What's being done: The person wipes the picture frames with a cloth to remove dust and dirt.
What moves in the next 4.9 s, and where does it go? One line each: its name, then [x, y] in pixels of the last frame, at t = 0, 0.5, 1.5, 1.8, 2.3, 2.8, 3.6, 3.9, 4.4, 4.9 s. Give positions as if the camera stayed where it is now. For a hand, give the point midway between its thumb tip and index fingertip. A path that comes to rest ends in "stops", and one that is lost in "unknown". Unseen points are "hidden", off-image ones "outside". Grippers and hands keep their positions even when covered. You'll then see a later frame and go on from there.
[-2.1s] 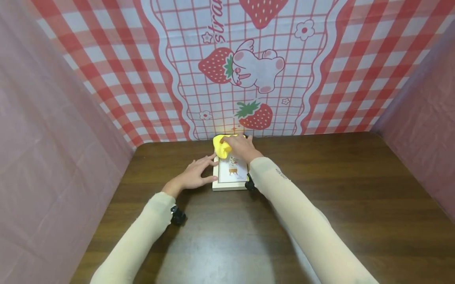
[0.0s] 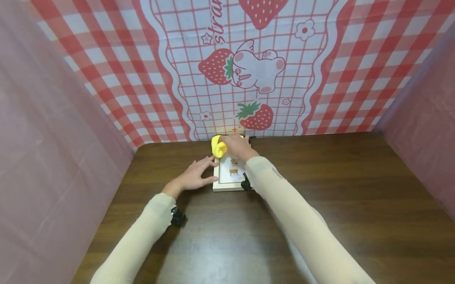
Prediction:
yellow cloth with black trim: [219, 146] [216, 146] [237, 144] [240, 142] [245, 134] [250, 141] [246, 180] [243, 198] [244, 212] [245, 213]
right hand: [225, 146] [221, 148] [246, 144] [249, 142] [255, 130] [261, 139] [258, 173] [253, 195] [246, 219] [244, 224]

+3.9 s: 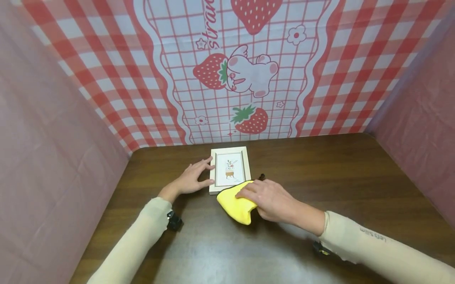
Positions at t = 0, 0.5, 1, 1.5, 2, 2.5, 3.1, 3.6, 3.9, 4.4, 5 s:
yellow cloth with black trim: [240, 201] [242, 216] [243, 216] [246, 217] stops
left hand: [220, 174] [220, 174] [220, 174] [218, 170] [215, 186] [220, 205] [240, 228] [246, 232] [247, 232] [248, 231] [248, 225]
right hand: [250, 197] [244, 223] [242, 228] [246, 207] [256, 182] [257, 168] [252, 164] [250, 164] [249, 166] stops

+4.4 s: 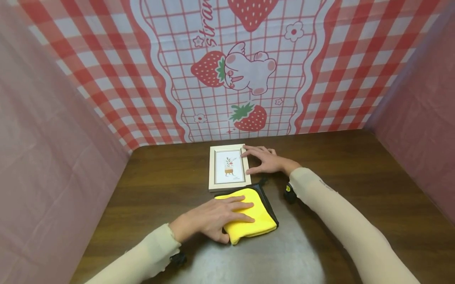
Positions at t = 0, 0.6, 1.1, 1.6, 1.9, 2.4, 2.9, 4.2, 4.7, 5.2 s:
yellow cloth with black trim: [246, 213] [248, 212] [250, 211] [241, 205] [227, 195] [208, 174] [200, 157] [211, 152] [210, 155] [209, 165]
left hand: [247, 228] [247, 222] [250, 215] [238, 204] [225, 193] [204, 170] [197, 154] [211, 155] [212, 158] [211, 169]

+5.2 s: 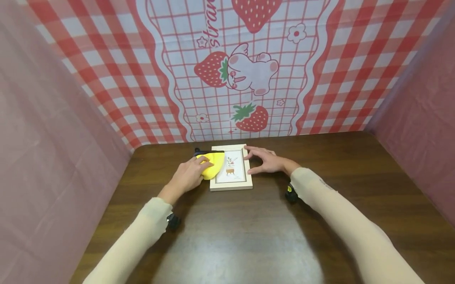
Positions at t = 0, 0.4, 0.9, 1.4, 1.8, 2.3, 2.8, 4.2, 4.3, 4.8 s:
yellow cloth with black trim: [210, 164] [210, 173] [211, 175] [212, 166] [214, 156] [214, 150] [212, 155] [211, 173] [212, 170] [214, 155]
left hand: [213, 168] [212, 179] [213, 181] [213, 171] [214, 159] [215, 153] [214, 160] [214, 178] [214, 175] [215, 159]

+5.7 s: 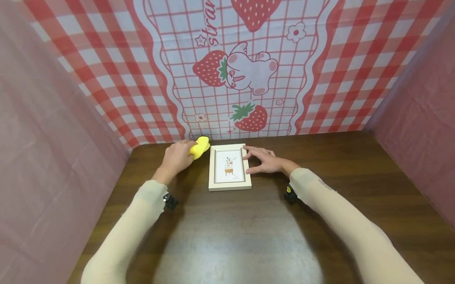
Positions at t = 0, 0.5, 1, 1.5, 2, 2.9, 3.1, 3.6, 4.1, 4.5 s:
yellow cloth with black trim: [200, 148] [196, 153] [202, 154] [204, 155] [204, 160] [203, 179] [202, 179] [203, 174] [205, 161] [205, 154]
left hand: [199, 149] [202, 148] [208, 148] [210, 149] [210, 155] [208, 173] [209, 173] [208, 167] [210, 153] [210, 147]

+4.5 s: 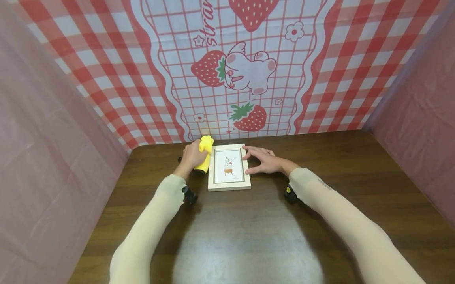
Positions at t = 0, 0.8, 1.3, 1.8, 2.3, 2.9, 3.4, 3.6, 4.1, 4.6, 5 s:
yellow cloth with black trim: [205, 154] [204, 161] [203, 171] [202, 183] [202, 182] [203, 172] [205, 158] [205, 154] [205, 154] [198, 151] [197, 156]
left hand: [209, 147] [209, 154] [209, 165] [208, 176] [208, 175] [209, 164] [209, 151] [210, 148] [209, 147] [203, 144] [200, 150]

